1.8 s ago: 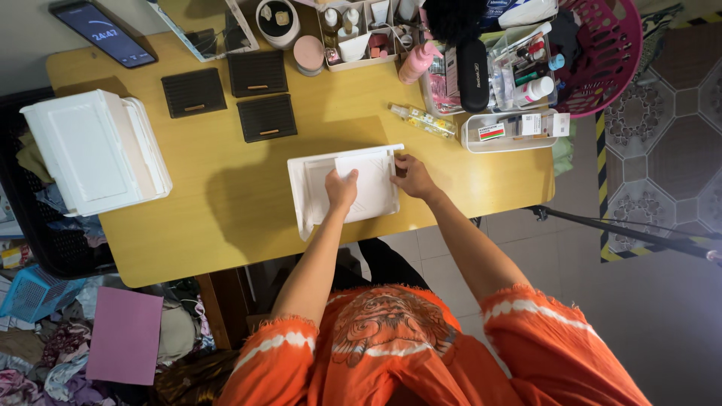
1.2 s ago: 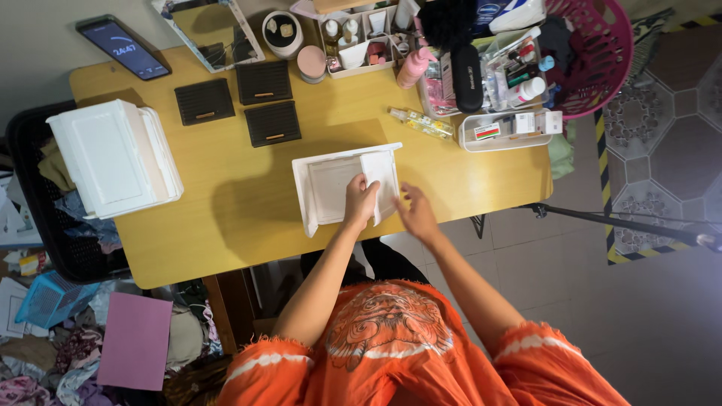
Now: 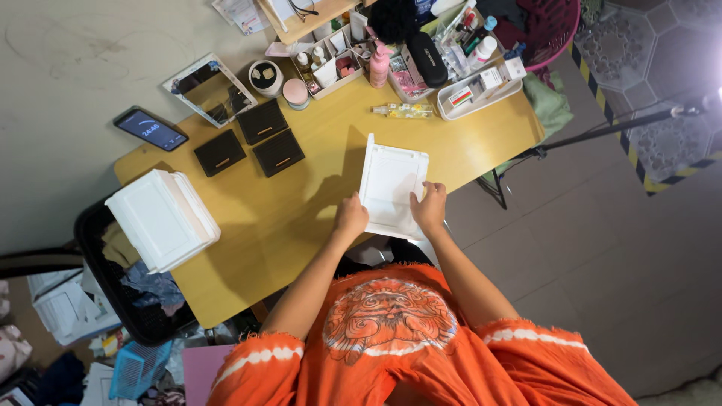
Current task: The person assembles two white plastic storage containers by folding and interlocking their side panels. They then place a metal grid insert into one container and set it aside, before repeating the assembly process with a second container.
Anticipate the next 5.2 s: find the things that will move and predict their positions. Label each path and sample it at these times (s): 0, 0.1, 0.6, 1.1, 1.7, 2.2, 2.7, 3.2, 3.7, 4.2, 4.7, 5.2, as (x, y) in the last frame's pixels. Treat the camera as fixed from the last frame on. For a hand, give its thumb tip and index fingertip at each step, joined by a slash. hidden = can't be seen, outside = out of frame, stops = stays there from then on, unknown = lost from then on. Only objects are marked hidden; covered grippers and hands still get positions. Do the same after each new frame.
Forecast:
left hand: (361, 206)/(357, 200) (366, 210)/(359, 198) (374, 211)/(361, 185) (371, 212)/(365, 184) (378, 206)/(357, 184) (370, 167)/(370, 147) (371, 171)/(370, 151) (370, 167)/(366, 149) (371, 169)/(366, 150) (370, 169)/(366, 150) (366, 166)/(362, 149) (365, 178)/(361, 161)
right hand: (412, 195)/(425, 184) (407, 195)/(421, 186) (400, 184)/(399, 190) (399, 174)/(403, 180) (400, 171)/(402, 177) (400, 169)/(400, 175) (400, 168)/(403, 173) (398, 179)/(398, 183) (400, 194)/(401, 192) (405, 173)/(407, 180) (405, 167)/(408, 170) (390, 177)/(393, 184)

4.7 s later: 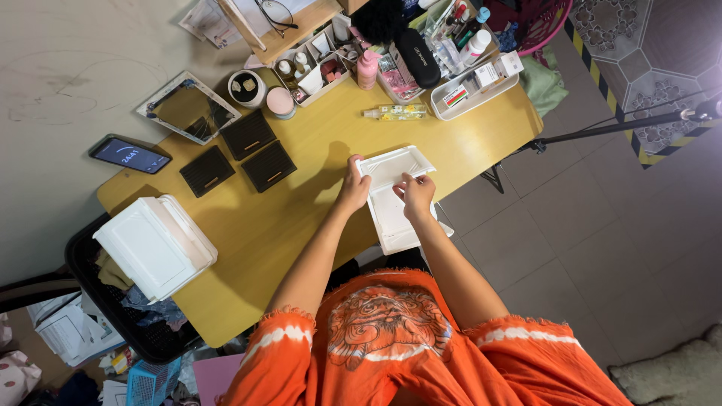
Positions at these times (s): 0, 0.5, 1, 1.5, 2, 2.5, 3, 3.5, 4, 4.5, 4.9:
right hand: (405, 174)/(409, 177) (390, 184)/(394, 191) (393, 196)/(394, 200) (393, 196)/(395, 201) (397, 199)/(398, 206) (373, 198)/(373, 173) (370, 195)/(369, 176) (398, 185)/(398, 164) (406, 185)/(403, 159) (406, 190)/(423, 168) (403, 200)/(421, 190)

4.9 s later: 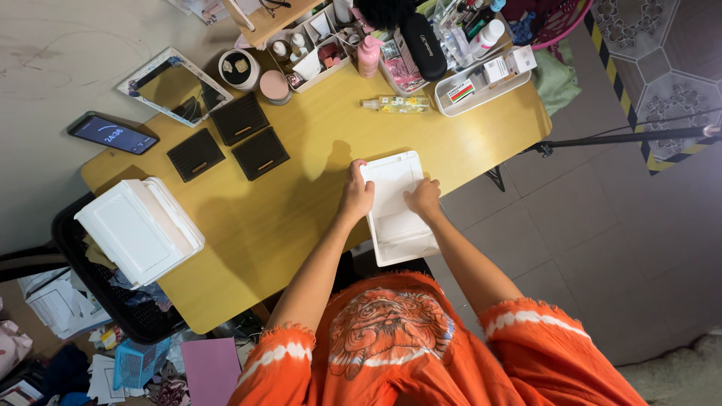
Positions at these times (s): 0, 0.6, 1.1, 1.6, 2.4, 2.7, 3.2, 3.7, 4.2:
right hand: (405, 195)/(424, 186) (402, 192)/(419, 208) (407, 191)/(413, 196) (405, 178)/(412, 177) (408, 160)/(412, 159) (406, 153)/(409, 153) (413, 179)/(415, 180) (403, 185)/(405, 190) (402, 180)/(409, 187)

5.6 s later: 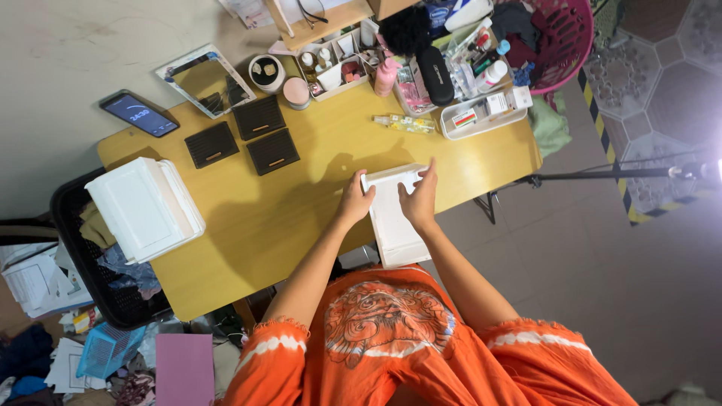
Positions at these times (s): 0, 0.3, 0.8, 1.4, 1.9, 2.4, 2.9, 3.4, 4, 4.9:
white foldable plastic container: (398, 217) (403, 217) (401, 219) (403, 219) (404, 220) (404, 220) (399, 220) (397, 221) (398, 222) (377, 215)
left hand: (374, 186)/(364, 170) (371, 186)/(363, 173) (372, 192)/(367, 175) (370, 183)/(367, 178) (370, 184)/(368, 174) (371, 185)/(367, 177) (372, 195)/(364, 174) (369, 194)/(362, 175) (370, 198)/(359, 177) (357, 206)/(355, 197)
right hand: (400, 186)/(433, 159) (402, 182)/(403, 161) (374, 181)/(375, 160) (376, 193)/(368, 188) (373, 188)/(365, 186) (369, 182)/(364, 184) (383, 196)/(388, 178) (367, 183)/(373, 179) (366, 188)/(374, 178) (396, 176)/(398, 173)

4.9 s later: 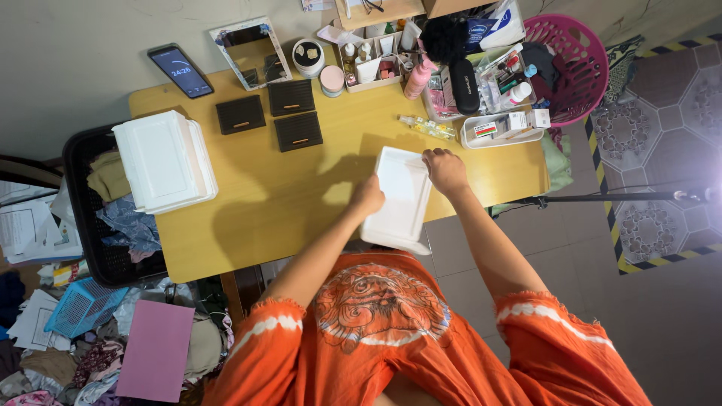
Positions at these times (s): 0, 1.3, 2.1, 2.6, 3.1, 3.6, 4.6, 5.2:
white foldable plastic container: (397, 200) (373, 157) (376, 158) (376, 156) (373, 157) (377, 157) stops
left hand: (378, 190)/(376, 181) (329, 170)/(323, 156) (331, 172)/(326, 158) (335, 174)/(324, 151) (343, 194)/(338, 189) (334, 197)/(339, 191) (336, 194)/(344, 171) (335, 194)/(347, 171)
right hand: (425, 161)/(427, 160) (397, 175)/(408, 154) (385, 137)/(384, 138) (385, 146)/(382, 148) (385, 186)/(379, 188) (353, 198)/(351, 184) (340, 200)/(342, 191) (340, 195)/(344, 195)

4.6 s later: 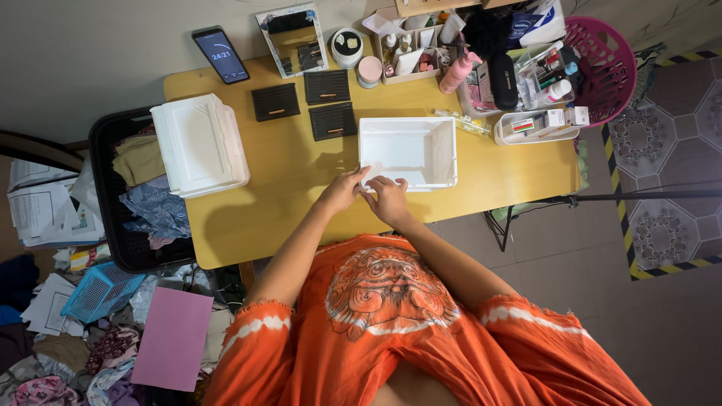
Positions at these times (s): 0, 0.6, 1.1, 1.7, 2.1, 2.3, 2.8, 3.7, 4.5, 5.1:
left hand: (360, 188)/(370, 167) (359, 188)/(372, 167) (361, 184)/(374, 166) (367, 177)/(374, 169) (368, 176)/(375, 168) (368, 175)/(376, 167) (369, 177)/(375, 168) (372, 177)/(378, 168) (371, 173)/(378, 164) (428, 186)/(428, 169)
right hand: (364, 194)/(367, 186) (364, 190)/(368, 190) (365, 189)/(369, 189) (366, 191)/(371, 188) (366, 188)/(372, 187) (368, 189)/(373, 188) (377, 201)/(381, 190) (367, 188)/(372, 189) (373, 203)/(379, 184) (451, 194)/(449, 190)

